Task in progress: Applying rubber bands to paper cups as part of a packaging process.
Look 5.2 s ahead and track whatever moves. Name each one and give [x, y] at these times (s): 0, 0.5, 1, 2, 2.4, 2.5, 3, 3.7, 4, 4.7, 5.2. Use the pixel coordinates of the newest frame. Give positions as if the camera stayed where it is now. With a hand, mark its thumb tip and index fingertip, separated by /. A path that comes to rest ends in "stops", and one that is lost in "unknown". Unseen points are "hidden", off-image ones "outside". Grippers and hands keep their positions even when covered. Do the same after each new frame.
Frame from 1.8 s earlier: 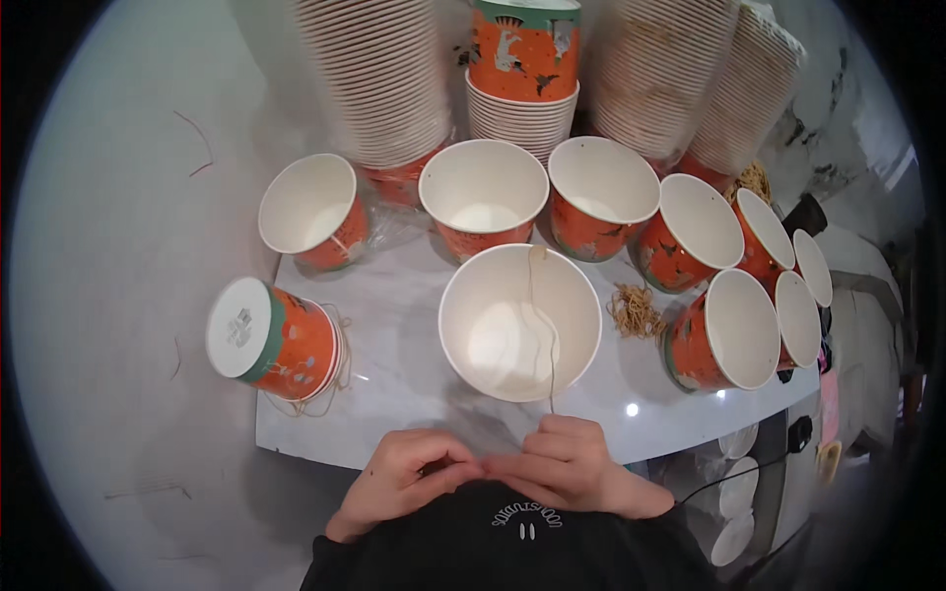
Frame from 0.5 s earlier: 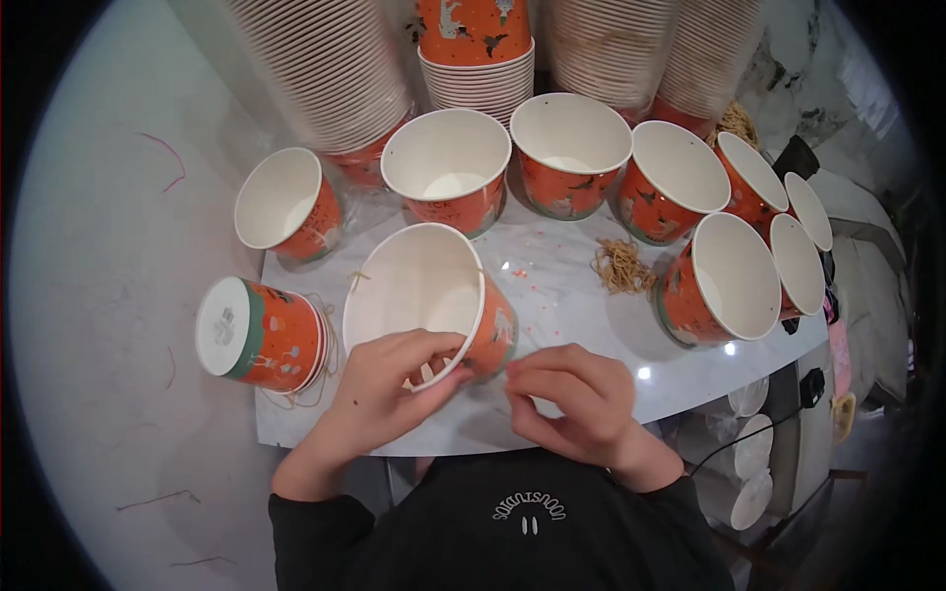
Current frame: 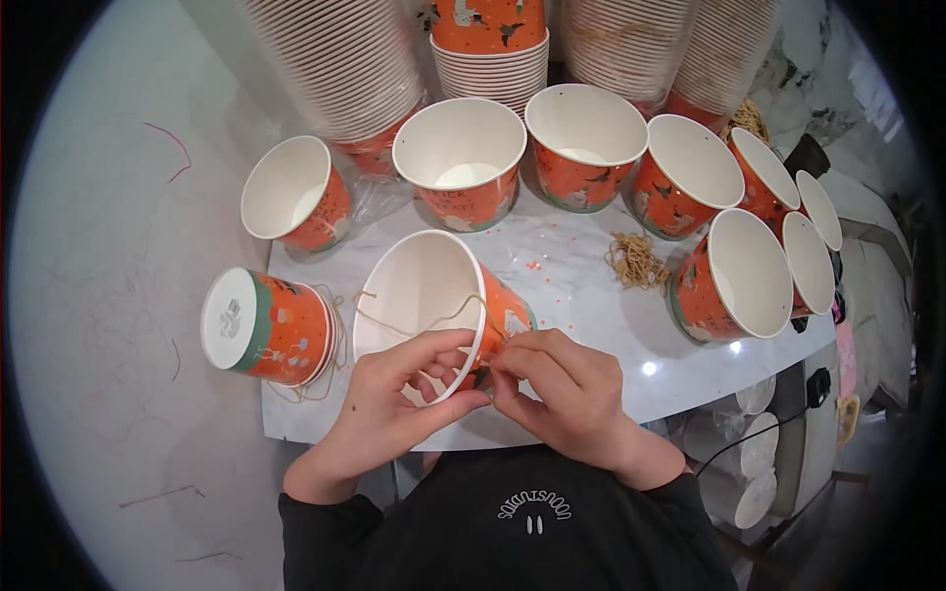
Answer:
orange paper bucket with white interior: [439, 312] [439, 312] [419, 339] [466, 373] [490, 393] [488, 396] [491, 415] [485, 406] [485, 412] [484, 418] [479, 413]
tan twine string: [439, 319] [443, 306] [443, 314] [484, 307] [508, 374] [476, 386] [447, 417] [445, 403] [440, 407] stops
left hand: [480, 402]/[471, 335] [483, 399]/[480, 339] [471, 372]/[477, 354] [494, 327]/[491, 293] [486, 309]/[480, 302] [484, 303]/[481, 300] [475, 329]/[470, 325] [461, 310]/[455, 294] [467, 316]/[463, 292] [454, 321]/[458, 313] [447, 331]/[450, 318]
right hand: [506, 370]/[503, 361] [506, 367]/[508, 357] [507, 376]/[506, 355] [526, 329]/[522, 312] [519, 324]/[513, 309] [520, 317]/[513, 305] [506, 320]/[501, 307] [491, 312]/[498, 286] [481, 311]/[492, 285] [485, 335]/[488, 324] [482, 325]/[489, 306]

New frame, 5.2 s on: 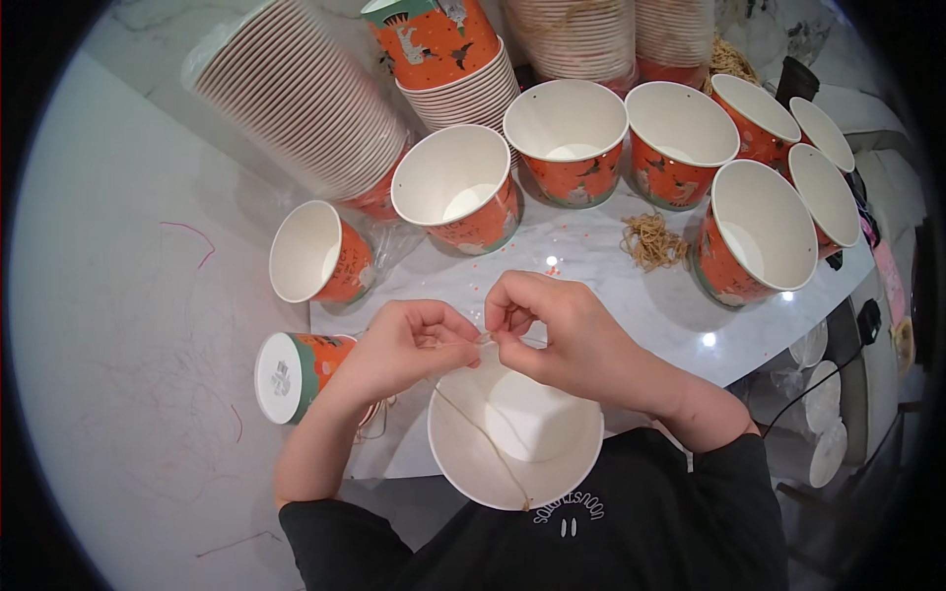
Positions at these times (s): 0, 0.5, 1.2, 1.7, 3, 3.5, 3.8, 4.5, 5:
tan twine string: [473, 424] [463, 424] [466, 422] [470, 424] [492, 411] [491, 415] [489, 413] [480, 417] [482, 418]
left hand: [473, 354]/[476, 340] [453, 363]/[446, 357] [479, 352]/[479, 343] [478, 335]/[482, 334] [488, 331]/[486, 318] [488, 333]/[490, 318] [487, 333]/[489, 318] [486, 335]/[487, 323] [487, 337]/[483, 334]
right hand: [501, 343]/[502, 324] [506, 331]/[496, 319] [489, 355]/[491, 334] [491, 362]/[500, 347] [506, 320]/[504, 314] [505, 328]/[498, 319] [508, 330]/[501, 322] [507, 334]/[496, 324] [521, 336]/[510, 321]

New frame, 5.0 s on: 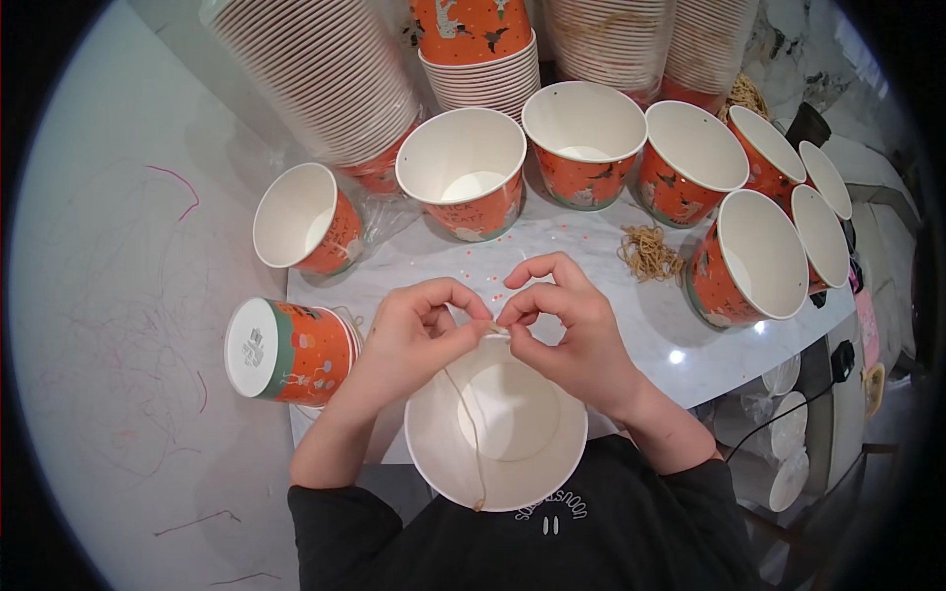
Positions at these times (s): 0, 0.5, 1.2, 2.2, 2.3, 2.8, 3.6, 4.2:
orange paper bucket with white interior: [495, 421] [492, 421] [490, 424] [482, 425] [480, 425] [468, 430] [471, 427] [476, 413]
tan twine string: [467, 411] [464, 408] [451, 408] [450, 405] [447, 405] [432, 414] [437, 427] [447, 406]
left hand: [479, 327]/[475, 323] [480, 320]/[480, 288] [480, 337]/[486, 326] [472, 336]/[474, 335] [474, 329]/[470, 326] [483, 343]/[445, 371] [447, 336]/[451, 309] [448, 307]/[446, 295]
right hand: [515, 330]/[507, 313] [502, 336]/[503, 326] [508, 368]/[511, 337] [512, 365]/[494, 345] [503, 369]/[487, 352] [497, 371]/[484, 368] [477, 348]/[471, 337] [465, 316]/[463, 294]

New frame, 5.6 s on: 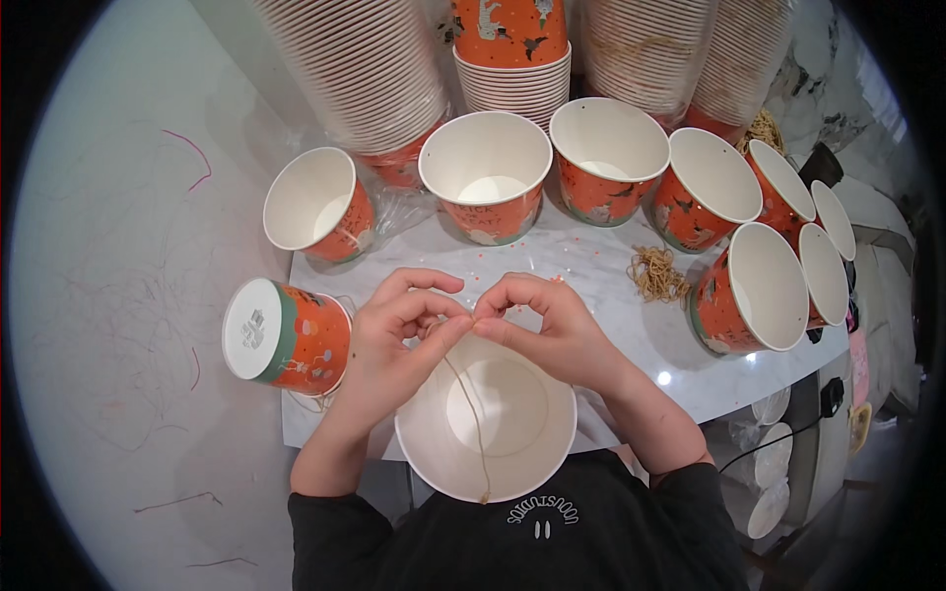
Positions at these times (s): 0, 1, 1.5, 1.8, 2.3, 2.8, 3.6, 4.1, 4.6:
orange paper bucket with white interior: [485, 415] [487, 418] [486, 418] [487, 418] [492, 420] [491, 420] [484, 422] [495, 414] [532, 433]
tan twine string: [471, 403] [457, 408] [458, 407] [453, 409] [445, 412] [440, 413] [424, 410] [425, 419] [476, 469]
left hand: [461, 327]/[461, 319] [456, 330]/[453, 319] [466, 331]/[461, 294] [465, 326]/[457, 291] [490, 342]/[482, 315] [478, 317]/[482, 303] [395, 306]/[404, 286] [414, 329]/[414, 305] [462, 374]/[475, 362]
right hand: [481, 330]/[482, 324] [494, 338]/[501, 329] [494, 337]/[483, 319] [491, 334]/[489, 323] [502, 313]/[507, 330] [490, 343]/[495, 297] [474, 339]/[476, 334] [521, 281]/[506, 292] [568, 247]/[546, 252]

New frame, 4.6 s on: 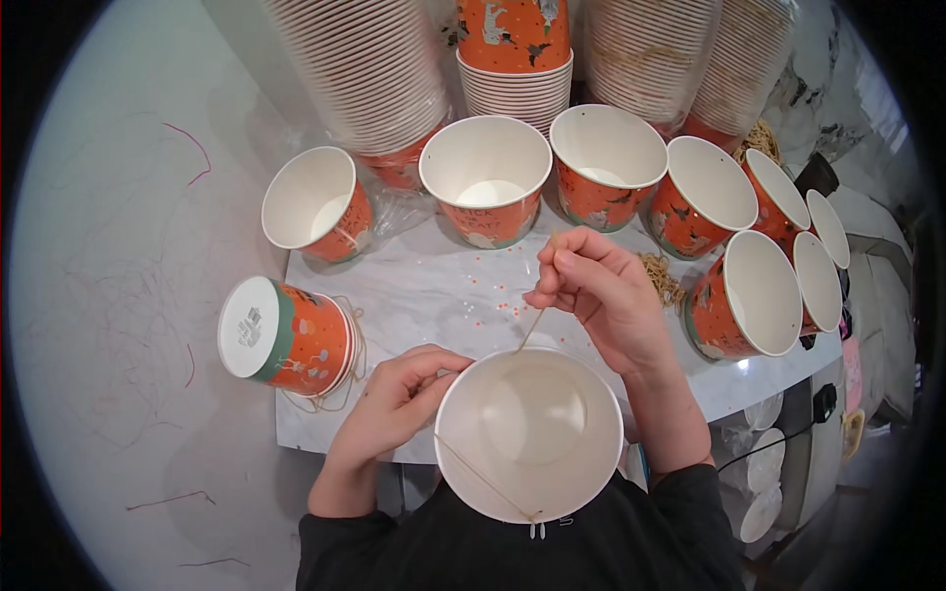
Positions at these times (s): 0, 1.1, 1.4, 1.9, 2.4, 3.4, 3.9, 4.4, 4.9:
orange paper bucket with white interior: [528, 434] [521, 423] [521, 424] [506, 407] [521, 426] [514, 404] [508, 399] stops
tan twine string: [473, 470] [476, 428] [473, 429] [458, 417] [468, 424] [476, 398] [471, 395] [464, 396] [487, 379]
left hand: [459, 376]/[471, 365] [467, 339]/[463, 328] [470, 334]/[469, 321] [451, 326]/[446, 324] [481, 360]/[481, 354] [463, 321]/[464, 306] [459, 308]/[456, 293] [461, 300]/[458, 281] [456, 322]/[472, 306]
right hand: [565, 251]/[544, 255] [490, 340]/[490, 318] [485, 341]/[484, 321] [465, 312]/[470, 297] [480, 268]/[480, 255] [479, 298]/[480, 285] [470, 304]/[466, 248] [483, 300]/[474, 259] [498, 312]/[488, 302]

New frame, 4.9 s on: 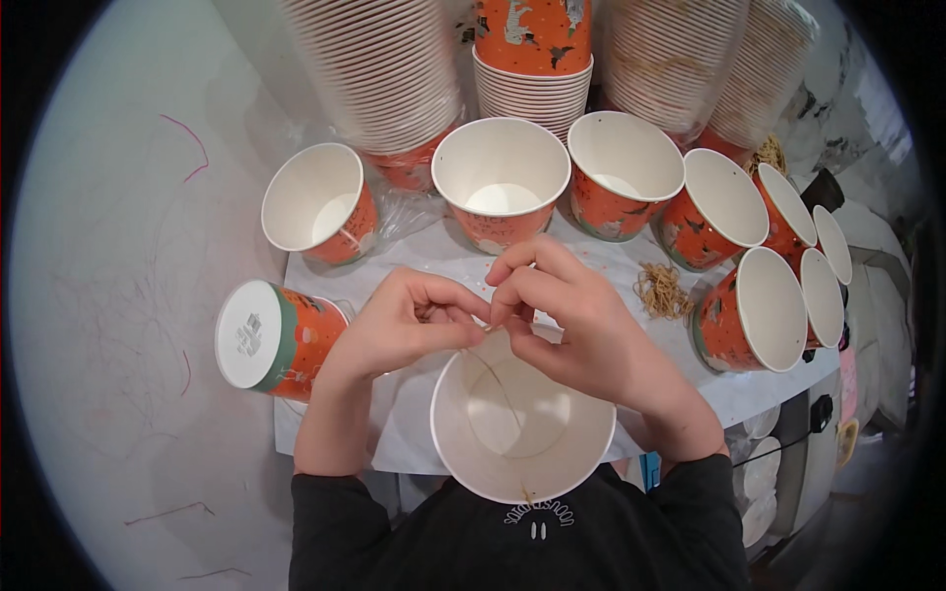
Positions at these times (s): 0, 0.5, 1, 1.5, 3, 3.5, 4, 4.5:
orange paper bucket with white interior: [522, 414] [521, 415] [501, 412] [505, 413] [506, 414] [505, 414] [504, 408] [501, 402]
tan twine string: [506, 396] [495, 388] [488, 383] [489, 392] [503, 384] [498, 383] [497, 375] [498, 367]
left hand: [473, 336]/[489, 319] [490, 312]/[498, 307] [495, 300]/[501, 298] [499, 301]/[505, 296] [495, 286]/[499, 281] [491, 294]/[499, 274] [494, 288]/[497, 265] [494, 287]/[487, 274]
right hand: [519, 327]/[510, 318] [506, 346]/[516, 326] [498, 324]/[509, 307] [522, 325]/[519, 307] [519, 297]/[518, 282] [514, 276]/[509, 266] [514, 282]/[509, 272] [524, 278]/[511, 273]

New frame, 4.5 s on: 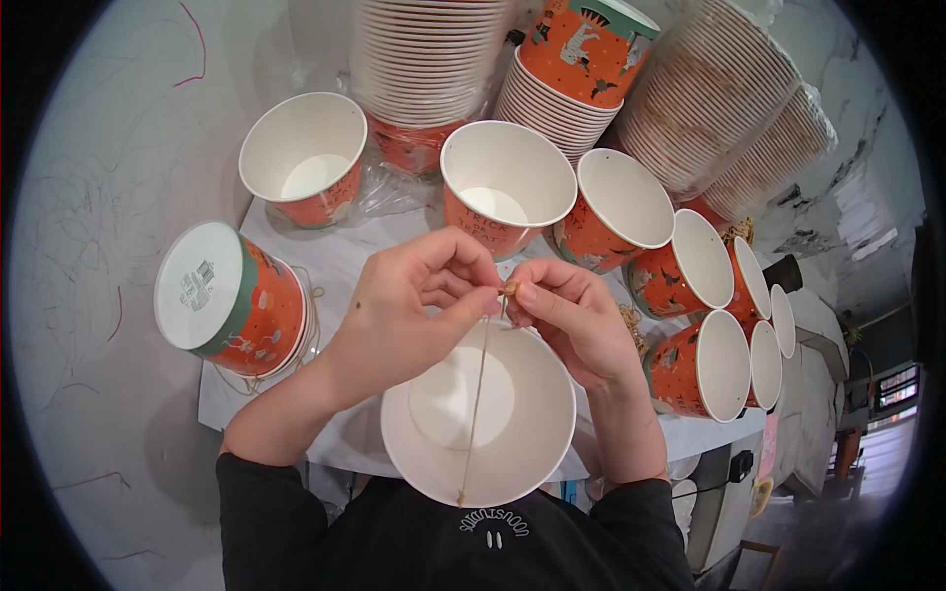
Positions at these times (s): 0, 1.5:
tan twine string: [480, 377] [475, 408]
left hand: [495, 295]/[489, 279] [493, 367]/[454, 305]
right hand: [525, 292]/[509, 283] [504, 336]/[503, 320]

